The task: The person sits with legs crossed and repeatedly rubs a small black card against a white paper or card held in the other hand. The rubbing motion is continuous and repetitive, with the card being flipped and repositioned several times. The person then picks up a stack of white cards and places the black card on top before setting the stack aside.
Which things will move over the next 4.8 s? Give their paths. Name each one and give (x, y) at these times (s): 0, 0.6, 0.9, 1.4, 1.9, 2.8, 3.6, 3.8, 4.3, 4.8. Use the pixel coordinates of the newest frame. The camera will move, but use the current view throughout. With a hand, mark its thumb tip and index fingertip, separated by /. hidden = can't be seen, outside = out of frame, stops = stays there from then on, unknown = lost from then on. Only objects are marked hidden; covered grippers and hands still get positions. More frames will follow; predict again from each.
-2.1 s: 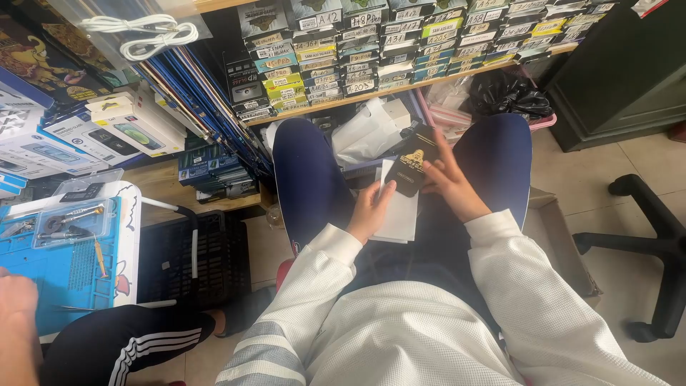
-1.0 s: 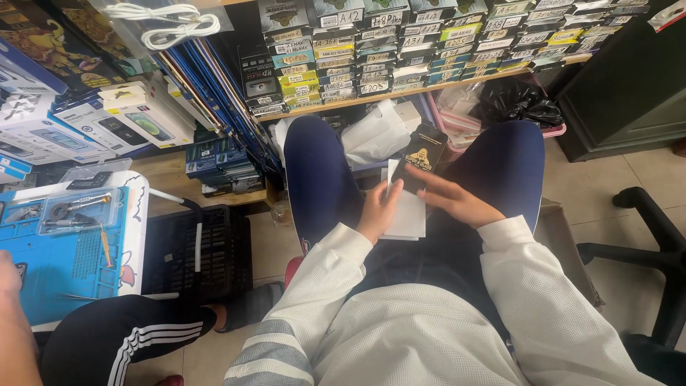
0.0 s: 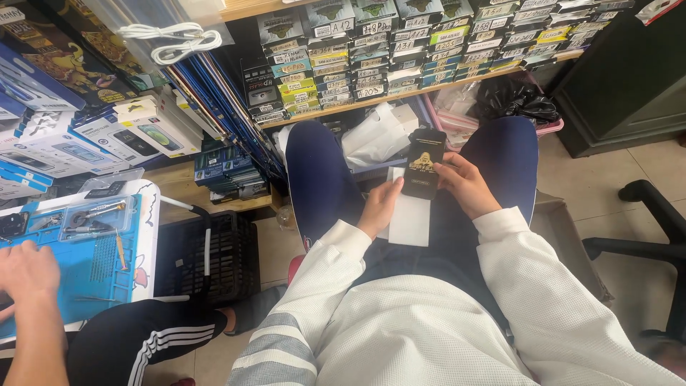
black screen protector with gold logo: (423, 164) (440, 143) (438, 145) (427, 152) (423, 160) hidden hidden hidden hidden hidden
white paper sleeve: (411, 213) (408, 209) (408, 209) (409, 210) (407, 211) (417, 184) (600, 239) (580, 283) (562, 290) (559, 285)
stack of white paper sleeves: (390, 211) (392, 203) (392, 203) (392, 202) (393, 201) (396, 215) (402, 209) stops
left hand: (408, 171)/(408, 174) (407, 181)/(409, 185) (405, 179)/(408, 182) (405, 180)/(408, 182) (408, 179)/(407, 180) (409, 178)/(399, 182) (411, 195)/(420, 194) stops
right hand: (435, 164)/(431, 161) (450, 153)/(450, 149) (448, 157)/(447, 151) (433, 164)/(429, 162) (440, 162)/(439, 141) (442, 162)/(437, 156) (625, 253)/(633, 246) (617, 300)/(624, 297) (548, 306)/(562, 303) (551, 310)/(571, 308)

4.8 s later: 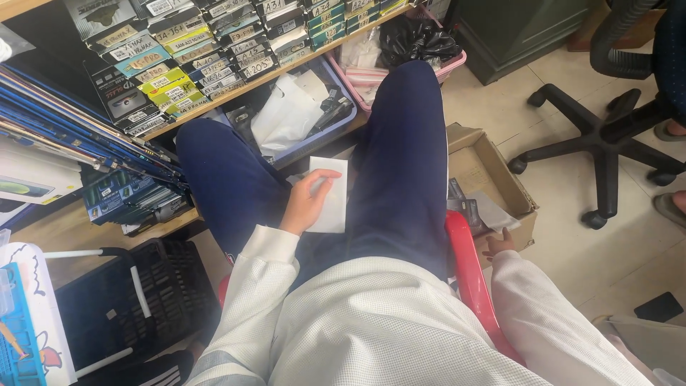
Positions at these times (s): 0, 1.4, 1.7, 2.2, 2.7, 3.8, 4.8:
black screen protector with gold logo: hidden hidden hidden (338, 123) (363, 113) (320, 135) (332, 144)
white paper sleeve: hidden (331, 174) (330, 178) (330, 175) (313, 170) (320, 176) (326, 180)
left hand: (329, 177)/(340, 173) (335, 168)/(325, 163) (327, 175)/(331, 175) (323, 172)/(329, 177) (304, 160)/(310, 162) (307, 162)/(316, 164) (317, 166)/(326, 174)
right hand: (489, 237)/(506, 229) (340, 136)/(338, 134) (338, 139)/(337, 148) (340, 128)/(335, 131) (378, 105)/(374, 112) (313, 178)/(299, 162) (327, 145)/(314, 120)

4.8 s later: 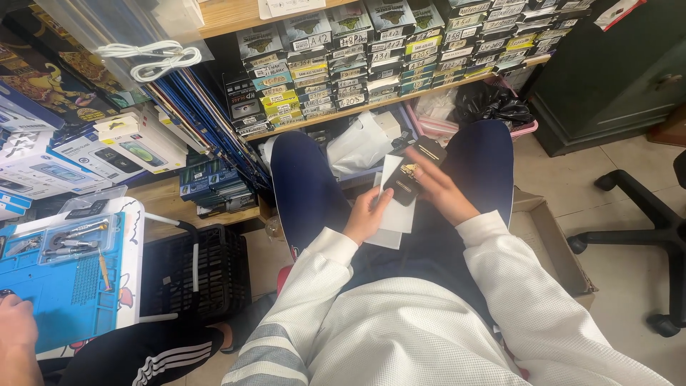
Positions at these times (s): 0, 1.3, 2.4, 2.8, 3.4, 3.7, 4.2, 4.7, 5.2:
black screen protector with gold logo: (415, 170) (400, 160) (394, 158) (407, 165) (412, 168) (415, 173) (413, 170) (413, 170) (408, 166)
white paper sleeve: (398, 202) (388, 196) (384, 193) (394, 197) (396, 200) (400, 203) (397, 200) stops
left hand: (394, 187)/(398, 197) (381, 181)/(388, 187) (379, 178)/(384, 183) (388, 180)/(393, 188) (391, 183)/(395, 188) (395, 189)/(400, 196) (392, 185)/(396, 194) (393, 184)/(397, 191) (389, 182)/(395, 189)
right hand: (415, 168)/(406, 147) (391, 195)/(380, 178) (399, 189)/(384, 192) (432, 159)/(428, 139) (396, 193)/(383, 182) (426, 158)/(427, 132) (396, 197)/(386, 175) (429, 160)/(436, 134) (410, 170)/(401, 156)

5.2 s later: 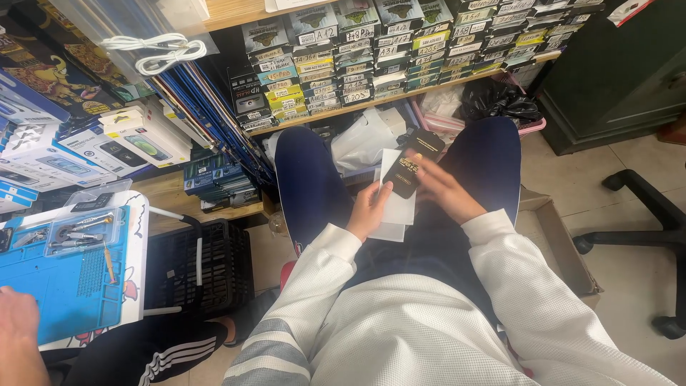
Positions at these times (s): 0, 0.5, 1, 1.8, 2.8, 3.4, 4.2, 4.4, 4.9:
black screen protector with gold logo: (413, 163) (404, 157) (413, 164) (409, 159) (417, 164) (411, 175) (430, 151) (419, 157) (418, 163)
white paper sleeve: (399, 196) (390, 192) (398, 196) (396, 193) (401, 196) (397, 207) (401, 211) stops
stack of white paper sleeves: (387, 218) (385, 213) (388, 217) (386, 214) (388, 218) (379, 206) stops
left hand: (394, 179)/(399, 186) (383, 176)/(391, 181) (393, 180)/(397, 184) (392, 177)/(395, 181) (395, 179)/(399, 183) (392, 173)/(388, 178) (400, 185)/(402, 190) stops
right hand: (415, 168)/(406, 153) (398, 193)/(384, 180) (432, 161)/(434, 136) (428, 164)/(419, 147) (433, 162)/(449, 139) (412, 174)/(406, 171) (439, 157)/(430, 147) (425, 164)/(414, 153) (428, 170)/(433, 141)

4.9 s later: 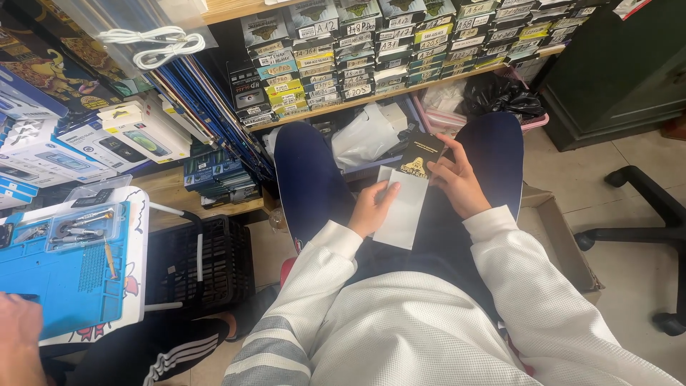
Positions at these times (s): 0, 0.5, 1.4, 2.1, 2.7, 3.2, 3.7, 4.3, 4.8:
black screen protector with gold logo: (420, 159) (408, 166) hidden hidden hidden hidden hidden hidden hidden
white paper sleeve: (400, 210) (398, 207) (443, 170) (563, 284) (552, 283) hidden hidden hidden hidden
stack of white paper sleeves: (384, 199) (382, 199) (391, 205) (397, 205) (396, 205) (393, 202) (396, 197) (402, 201) (403, 201)
left hand: (400, 184)/(402, 189) (396, 181)/(399, 187) (393, 181)/(398, 182) (401, 185)/(412, 192) (400, 186)/(411, 190) (390, 196)/(401, 184) (400, 190)/(395, 170) (415, 193)/(398, 179) (408, 190)/(404, 193)
right hand: (430, 166)/(435, 137) (423, 173)/(417, 156) (468, 150)/(475, 136) (584, 300)/(590, 301) (553, 306)/(566, 300) (547, 187)/(548, 175) (417, 172)/(418, 160) (418, 166)/(410, 174) (424, 154)/(418, 161)

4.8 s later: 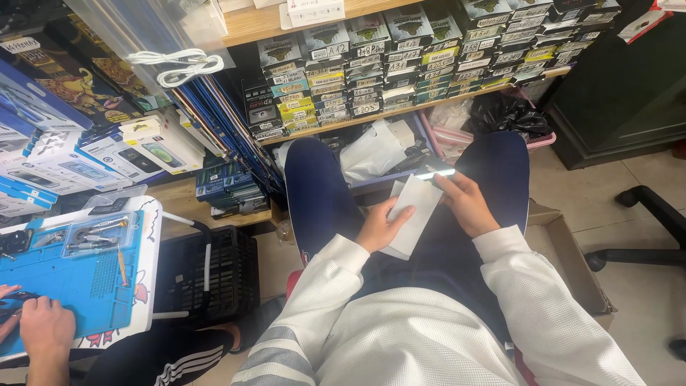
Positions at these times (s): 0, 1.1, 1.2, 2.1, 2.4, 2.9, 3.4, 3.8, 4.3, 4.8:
black screen protector with gold logo: (434, 172) (430, 180) (425, 177) (422, 177) (423, 173) (416, 171) (421, 173) (415, 167) (414, 171) (417, 173)
stack of white paper sleeves: (411, 217) (407, 219) (405, 218) (400, 216) (399, 216) stops
left hand: (416, 206)/(412, 209) (411, 200)/(410, 212) (409, 198)/(408, 210) (403, 195)/(404, 203) (400, 196)/(403, 203) (398, 194)/(398, 200) (406, 192)/(402, 194) (399, 191)/(398, 192) (399, 190)/(395, 190) (400, 193)/(400, 199)
right hand: (432, 171)/(425, 178) (449, 170)/(457, 144) (441, 172)/(444, 144) (420, 184)/(418, 159) (409, 194)/(396, 182) (406, 203)/(395, 177) (439, 171)/(448, 144) (408, 194)/(392, 185) (415, 189)/(407, 165) (434, 176)/(431, 155)

